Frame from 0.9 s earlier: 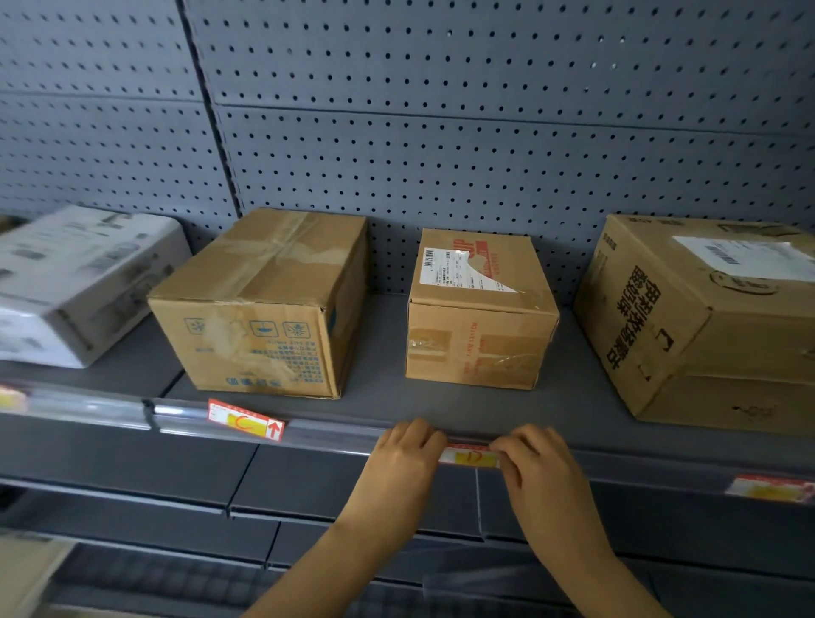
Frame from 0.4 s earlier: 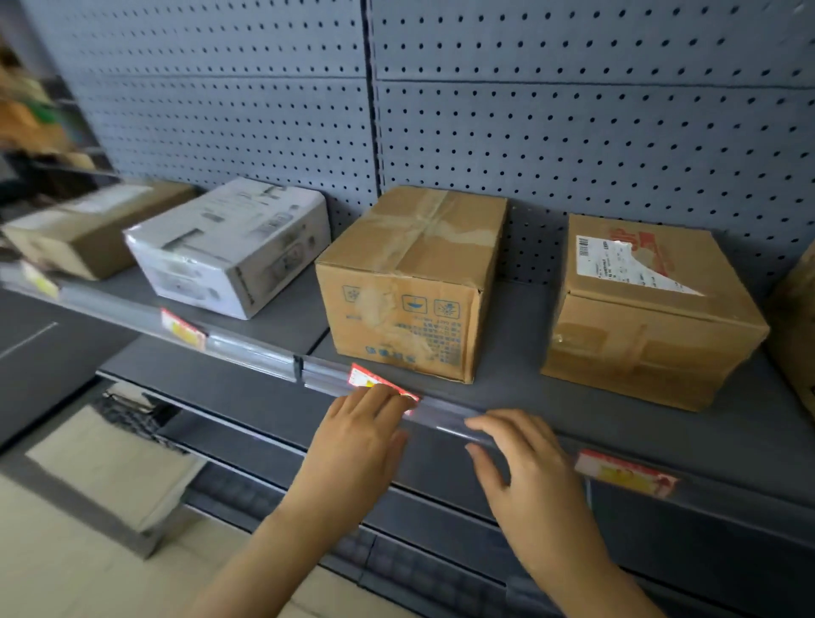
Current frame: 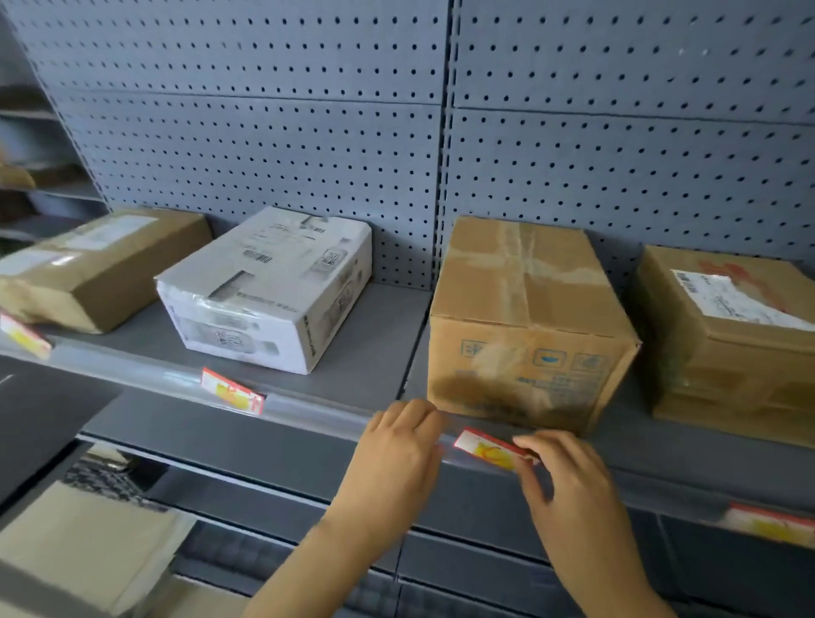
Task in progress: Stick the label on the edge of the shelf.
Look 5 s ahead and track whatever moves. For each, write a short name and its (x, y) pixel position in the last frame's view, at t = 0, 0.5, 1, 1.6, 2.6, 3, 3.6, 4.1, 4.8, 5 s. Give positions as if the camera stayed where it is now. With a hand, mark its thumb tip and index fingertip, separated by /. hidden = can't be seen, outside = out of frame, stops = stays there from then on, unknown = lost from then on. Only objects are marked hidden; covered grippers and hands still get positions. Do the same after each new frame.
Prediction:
red and yellow label marked C: (494, 451) (505, 459) (509, 466) (484, 458) (484, 458) (484, 458) hidden hidden hidden hidden
red and yellow label marked A: (25, 336) (25, 336) (25, 336) (25, 336) (25, 336) (25, 336) (25, 336) (31, 337) (57, 349) (65, 355)
left hand: (439, 450)/(444, 433) (464, 471)/(474, 469) (473, 470)/(486, 464) (395, 457)/(409, 446) (199, 390)/(207, 371) (192, 395)/(205, 391) (164, 401)/(178, 385) outside (3, 333)/outside (7, 349)/(2, 340)
right hand: (517, 469)/(518, 449) (533, 476)/(517, 462) (537, 491)/(519, 467) (495, 461)/(478, 449) (238, 408)/(236, 387) (253, 417)/(236, 401) (243, 406)/(225, 388) (62, 335)/(73, 333) (36, 351)/(27, 342) (51, 354)/(30, 345)

